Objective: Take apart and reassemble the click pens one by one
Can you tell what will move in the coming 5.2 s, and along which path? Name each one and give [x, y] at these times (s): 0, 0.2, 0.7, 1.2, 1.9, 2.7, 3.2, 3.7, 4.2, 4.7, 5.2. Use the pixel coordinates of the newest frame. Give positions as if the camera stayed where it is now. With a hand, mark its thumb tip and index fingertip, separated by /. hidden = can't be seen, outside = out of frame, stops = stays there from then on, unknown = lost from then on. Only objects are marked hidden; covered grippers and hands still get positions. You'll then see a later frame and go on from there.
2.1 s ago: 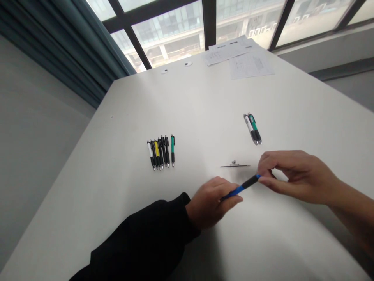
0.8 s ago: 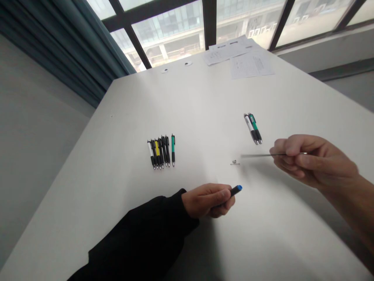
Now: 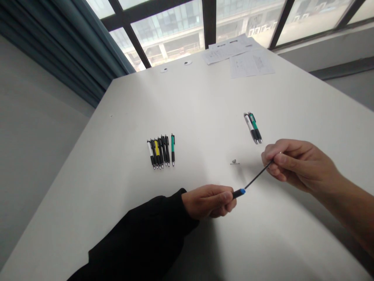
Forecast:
blue click pen with black grip: [228, 197] [230, 190] [229, 189] [230, 189] [228, 193] [230, 190] stops
thin ink refill: [261, 172] [247, 179] hidden hidden hidden hidden hidden hidden hidden hidden hidden
small pen spring: [235, 164] [235, 164] [235, 164] [235, 164] [238, 164] hidden hidden [251, 172] [250, 174] [250, 175] [249, 177]
silver pen tip cone: [234, 161] [234, 161] [234, 161] [234, 161] [234, 161] [234, 161] [234, 161] [234, 161] [234, 161] [234, 161] [241, 165]
left hand: [234, 191]/[227, 210] [234, 184]/[230, 202] [236, 183]/[231, 200] [236, 183]/[231, 199] [232, 186]/[232, 203] [232, 187]/[234, 201] [232, 187]/[233, 200] [234, 186]/[235, 199] stops
right hand: [274, 160]/[268, 160] [253, 179]/[248, 178] [248, 180]/[252, 184] [244, 181]/[250, 183] [241, 167]/[240, 167] [260, 170]/[258, 171] [262, 169]/[261, 172] [258, 171]/[257, 174] [250, 179]/[250, 182] [248, 186]/[244, 181] [243, 168]/[234, 167]

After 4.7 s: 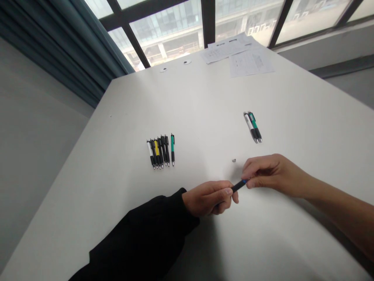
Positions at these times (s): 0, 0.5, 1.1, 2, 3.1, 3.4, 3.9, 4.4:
silver pen tip cone: [234, 160] [241, 165] [251, 173] [250, 177] [252, 179] [251, 179] hidden hidden
left hand: [235, 188]/[236, 202] [236, 189]/[237, 202] [236, 188]/[236, 201] [236, 187]/[236, 201] [238, 189]/[238, 203] [238, 189]/[238, 202] [239, 190]/[238, 203] [244, 196]/[240, 202]
right hand: [248, 187]/[244, 181] [242, 169]/[233, 167] [255, 176]/[253, 175] [252, 180]/[248, 182] [248, 185]/[248, 184] [247, 183]/[253, 186] [245, 179]/[260, 189] [242, 179]/[261, 190]

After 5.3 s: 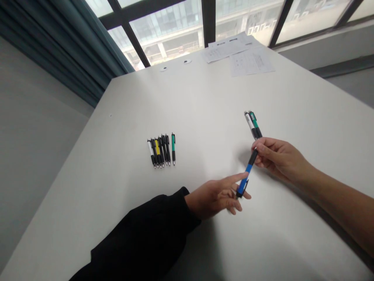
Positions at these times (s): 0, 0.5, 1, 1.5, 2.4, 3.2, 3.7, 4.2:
blue click pen with black grip: [248, 171] [243, 183] [243, 183] [235, 172] [221, 162] [252, 126] [254, 124] [254, 123]
left hand: [243, 212]/[248, 174] [243, 221]/[251, 213] [244, 221]/[250, 215] [213, 179]/[225, 179] [219, 155]/[220, 159] [217, 154]/[214, 157] stops
right hand: [256, 146]/[253, 151] [243, 169]/[241, 169] [241, 168]/[241, 168] [246, 170]/[241, 167] [239, 182]/[244, 185] [256, 143]/[261, 151] [254, 141]/[261, 148] [255, 141]/[261, 148]

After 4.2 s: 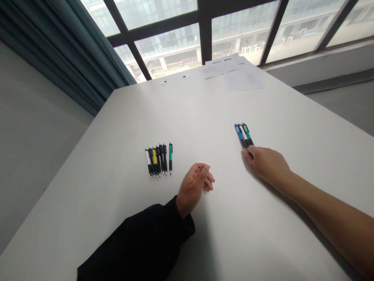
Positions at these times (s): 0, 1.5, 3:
green click pen with black grip: [171, 158] [167, 154] [216, 168]
left hand: [209, 165]/[208, 169] [175, 162]/[172, 159] [198, 169]/[197, 169]
right hand: [244, 152]/[250, 159] [237, 165]/[250, 174] [240, 166]/[238, 165]

